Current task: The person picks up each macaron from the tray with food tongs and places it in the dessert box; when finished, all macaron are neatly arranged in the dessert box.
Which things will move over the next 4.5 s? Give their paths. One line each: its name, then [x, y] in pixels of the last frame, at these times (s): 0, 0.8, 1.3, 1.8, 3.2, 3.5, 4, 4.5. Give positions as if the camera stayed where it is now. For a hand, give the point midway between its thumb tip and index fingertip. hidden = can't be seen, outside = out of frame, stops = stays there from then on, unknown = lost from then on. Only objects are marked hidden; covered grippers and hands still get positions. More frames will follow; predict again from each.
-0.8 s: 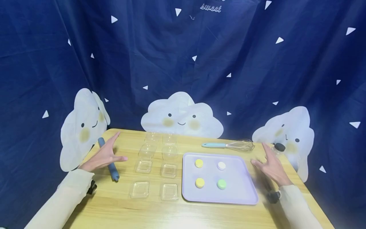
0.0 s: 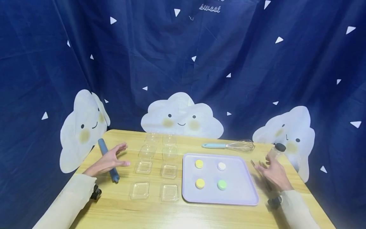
metal food tongs: [257, 168] [257, 168] [257, 168] [257, 168] [258, 170] [258, 169] [258, 161] [247, 150]
left hand: [125, 153] [132, 161] [135, 163] [137, 164] stops
right hand: [260, 161] [258, 174] [259, 174] [258, 175] [259, 174] [260, 174] [260, 163] [249, 152]

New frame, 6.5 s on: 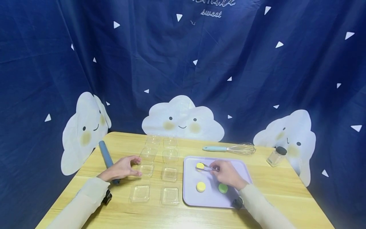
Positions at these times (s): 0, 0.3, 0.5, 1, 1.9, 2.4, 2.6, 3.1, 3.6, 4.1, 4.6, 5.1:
metal food tongs: [208, 168] [208, 169] [209, 169] [210, 168] [209, 166] [211, 156] [211, 151] [207, 142] [191, 139] [170, 145] [158, 154] [155, 161]
yellow macaron: [200, 167] [200, 167] [200, 167] [200, 167] [199, 163] [200, 152] [201, 146] [196, 137] [180, 134] [158, 143] [148, 154] [144, 162]
right hand: [209, 171] [209, 172] [210, 172] [211, 172] [210, 169] [211, 159] [211, 153] [208, 144] [192, 141] [171, 147] [160, 156] [155, 163]

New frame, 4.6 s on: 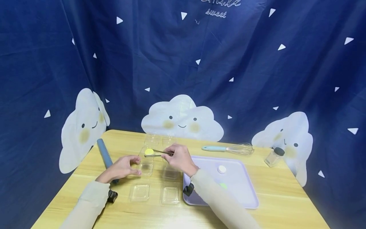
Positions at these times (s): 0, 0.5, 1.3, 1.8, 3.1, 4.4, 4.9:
metal food tongs: [160, 153] [155, 160] [153, 164] [153, 164] [155, 162] [194, 147] [213, 148]
yellow macaron: [149, 153] [145, 161] [144, 166] [144, 166] [144, 167] [144, 167] hidden
left hand: [140, 166] [140, 166] [140, 166] [140, 166] [139, 165] [154, 154] [162, 160]
right hand: [161, 155] [156, 162] [154, 166] [154, 167] [156, 164] [195, 149] [216, 151]

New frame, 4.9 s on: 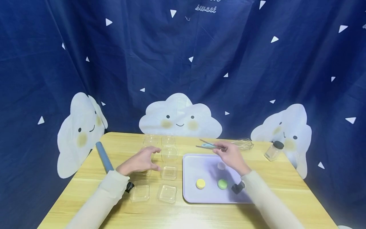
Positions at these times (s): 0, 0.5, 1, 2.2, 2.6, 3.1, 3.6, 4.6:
metal food tongs: [210, 146] [230, 154] [234, 162] [233, 167] [232, 167] [232, 166] [234, 158] [231, 142]
pale pink macaron: [221, 166] [221, 166] [221, 166] [221, 166] [221, 165] [221, 164] [222, 154] [219, 135]
left hand: [159, 160] [162, 166] [164, 168] stops
right hand: [213, 148] [232, 154] [237, 164] [236, 170] [236, 170] [236, 168] [238, 161] [234, 144]

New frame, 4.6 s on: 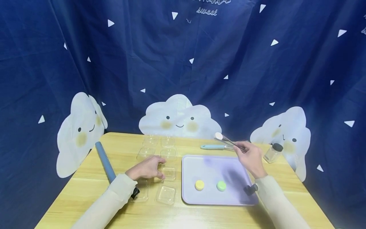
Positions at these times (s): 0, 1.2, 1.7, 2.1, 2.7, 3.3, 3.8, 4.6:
metal food tongs: [230, 143] [210, 136] [194, 141] [183, 154] [180, 163] [177, 167] stops
pale pink macaron: [218, 136] [197, 129] [181, 136] [170, 152] [169, 164] [167, 169] stops
right hand: [234, 146] [213, 138] [197, 144] [186, 156] [182, 165] [181, 169] stops

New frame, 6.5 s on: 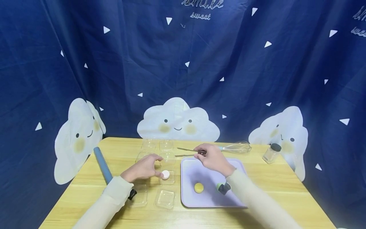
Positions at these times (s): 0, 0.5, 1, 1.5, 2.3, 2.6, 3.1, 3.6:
metal food tongs: [190, 153] [199, 148] [213, 145] [222, 145] [218, 162] [216, 171] [210, 182] [210, 185]
left hand: [162, 168] [152, 161] [137, 170] [135, 185] [135, 191] [135, 192] stops
right hand: [193, 154] [203, 150] [216, 147] [224, 149] [222, 165] [219, 175] [214, 185] [213, 188]

